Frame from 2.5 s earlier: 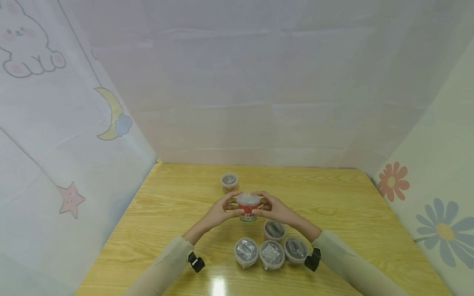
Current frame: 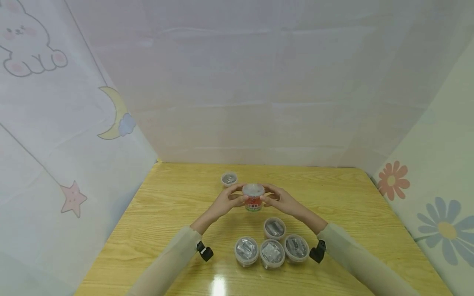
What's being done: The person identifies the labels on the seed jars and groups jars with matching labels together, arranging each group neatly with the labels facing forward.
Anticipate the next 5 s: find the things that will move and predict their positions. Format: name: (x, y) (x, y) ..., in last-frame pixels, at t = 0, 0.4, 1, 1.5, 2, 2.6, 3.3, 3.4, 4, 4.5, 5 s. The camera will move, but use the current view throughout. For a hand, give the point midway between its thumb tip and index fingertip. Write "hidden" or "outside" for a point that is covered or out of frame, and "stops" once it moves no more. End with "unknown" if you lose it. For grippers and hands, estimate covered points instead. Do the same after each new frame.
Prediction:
clear seed jar with red label: (253, 197) (254, 194) (256, 192) (258, 191) (258, 190) (259, 189) (261, 188) stops
left hand: (252, 191) (253, 189) (254, 188) (257, 187) (258, 187) (259, 185) (262, 186) stops
right hand: (264, 192) (265, 190) (268, 189) (270, 188) (270, 187) (272, 185) stops

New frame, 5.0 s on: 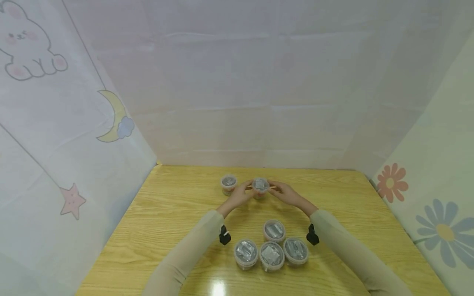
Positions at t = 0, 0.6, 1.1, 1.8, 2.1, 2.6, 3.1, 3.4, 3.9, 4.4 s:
left hand: (261, 185) (261, 184) (259, 184) (260, 183) (259, 183) (258, 183) (258, 184) (257, 186) (255, 190) (254, 192)

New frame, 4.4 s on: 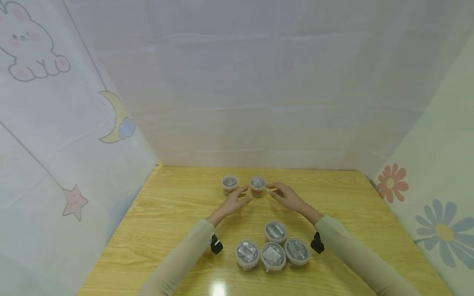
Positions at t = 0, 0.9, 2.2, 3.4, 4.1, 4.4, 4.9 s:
left hand: (254, 192) (258, 199) (264, 212) (266, 219) (266, 222) stops
right hand: (273, 191) (273, 197) (277, 206) (275, 213) (275, 214) (277, 216) (280, 218)

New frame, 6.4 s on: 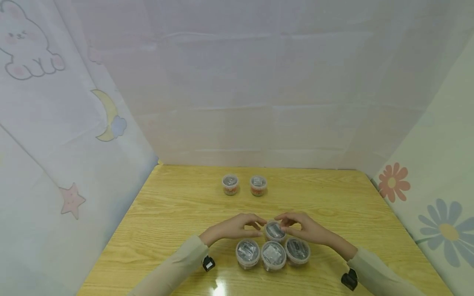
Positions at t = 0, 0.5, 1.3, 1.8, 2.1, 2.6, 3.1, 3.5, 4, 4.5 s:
clear seed jar with red label: (273, 256) (273, 256) (273, 256) (273, 256) (273, 256) (273, 256) (273, 256) (274, 254) (273, 250) (273, 246)
left hand: (269, 231) (269, 234) (272, 245) (273, 249) (274, 251) (275, 253) (275, 254) (276, 251) (274, 245) (273, 240)
right hand: (285, 226) (286, 234) (285, 248) (284, 253) (284, 253) (281, 258) (282, 259) (282, 255) (283, 249) (284, 243)

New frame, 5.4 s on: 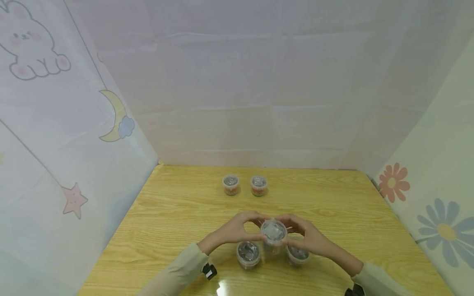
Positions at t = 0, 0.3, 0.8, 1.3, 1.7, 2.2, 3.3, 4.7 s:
clear seed jar with red label: (273, 235) (274, 232) (274, 228) (272, 226) (272, 224) (274, 220) (271, 215) (272, 212)
left hand: (273, 231) (273, 227) (275, 224) (275, 221) (274, 218) (272, 212) (272, 209) (271, 207)
right hand: (285, 231) (285, 228) (286, 224) (286, 220) (285, 218) (287, 214) (287, 210) (285, 207)

